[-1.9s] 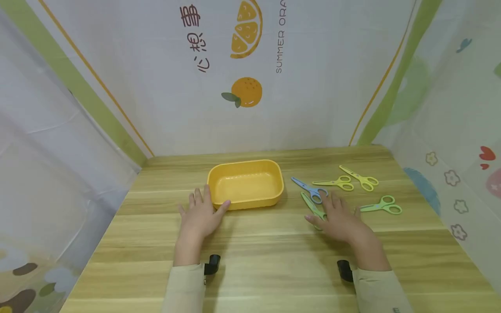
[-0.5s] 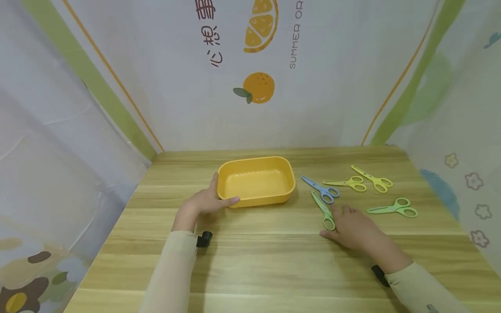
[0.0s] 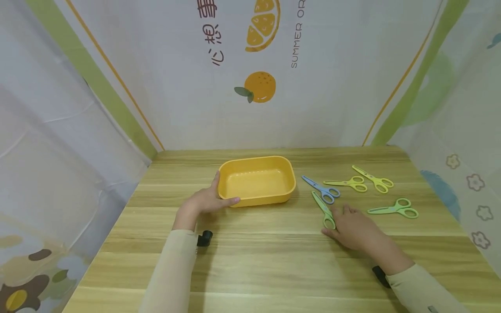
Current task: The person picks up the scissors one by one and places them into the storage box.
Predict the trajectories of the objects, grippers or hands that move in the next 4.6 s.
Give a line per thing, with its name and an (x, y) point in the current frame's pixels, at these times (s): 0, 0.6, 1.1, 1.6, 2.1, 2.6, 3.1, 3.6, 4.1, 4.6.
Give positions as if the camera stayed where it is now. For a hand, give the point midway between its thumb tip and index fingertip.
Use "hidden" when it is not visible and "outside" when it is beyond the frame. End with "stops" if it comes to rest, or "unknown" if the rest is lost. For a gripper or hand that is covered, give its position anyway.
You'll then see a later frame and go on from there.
light green scissors: (325, 210) (325, 210) (327, 209) (327, 209) (328, 208) (330, 199) (330, 187) (325, 180) (315, 174) (298, 171)
right hand: (325, 220) (327, 222) (330, 224) (330, 222) (329, 218) (329, 205) (329, 191) (324, 185) (313, 178) (295, 174)

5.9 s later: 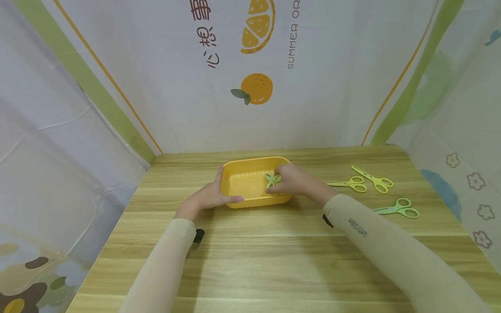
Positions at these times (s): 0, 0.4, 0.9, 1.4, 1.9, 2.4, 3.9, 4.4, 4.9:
right hand: (267, 187) (271, 191) (271, 192) (273, 176) (287, 170) (304, 179) (322, 197) stops

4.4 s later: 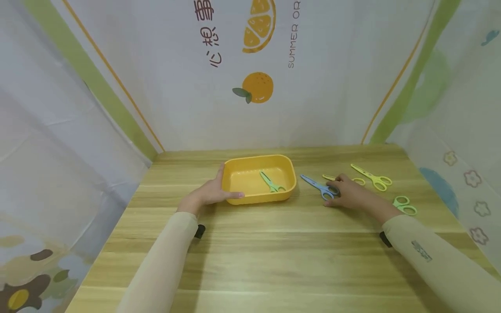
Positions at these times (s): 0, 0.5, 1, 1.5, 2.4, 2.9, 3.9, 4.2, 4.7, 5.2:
blue scissors: (321, 187) (321, 186) (322, 187) (323, 181) (313, 169) (303, 167) (282, 167) (273, 171) (261, 175) (257, 176)
right hand: (321, 193) (323, 193) (323, 195) (322, 188) (312, 178) (301, 174) (281, 175) (271, 180) (258, 183) (254, 182)

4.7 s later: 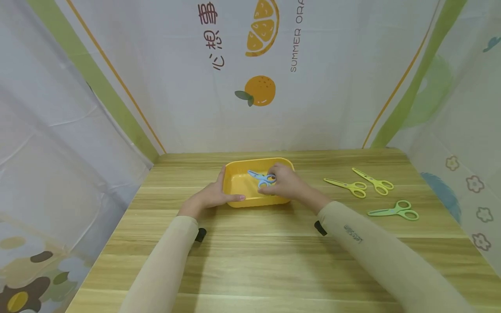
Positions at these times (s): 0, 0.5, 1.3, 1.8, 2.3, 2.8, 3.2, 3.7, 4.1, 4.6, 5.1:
blue scissors: (262, 178) (258, 179) (257, 184) (252, 185) (256, 188) stops
right hand: (260, 185) (256, 184) (255, 193) (253, 189) (258, 173) (288, 159) (318, 163) (340, 178) (347, 183) (349, 190) (351, 192)

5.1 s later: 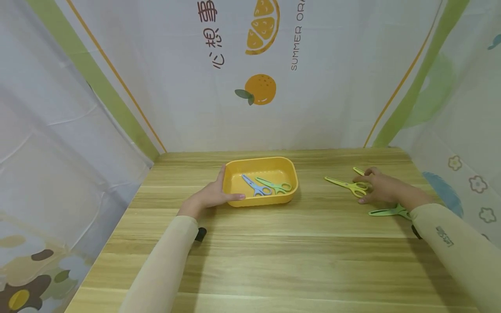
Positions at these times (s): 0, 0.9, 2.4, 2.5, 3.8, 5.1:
yellow scissors: (349, 185) (347, 175) (318, 148) (315, 147) (257, 155) (247, 176)
right hand: (352, 192) (345, 179) (316, 156) (313, 156) (254, 164) (242, 182)

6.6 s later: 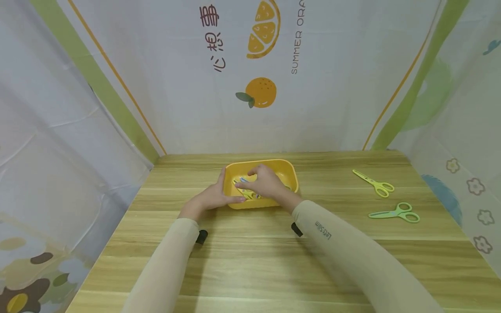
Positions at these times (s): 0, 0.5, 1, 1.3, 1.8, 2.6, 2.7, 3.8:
right hand: (238, 180) (248, 167) (290, 151) (319, 144) (345, 146) (371, 167) (371, 168) (374, 187)

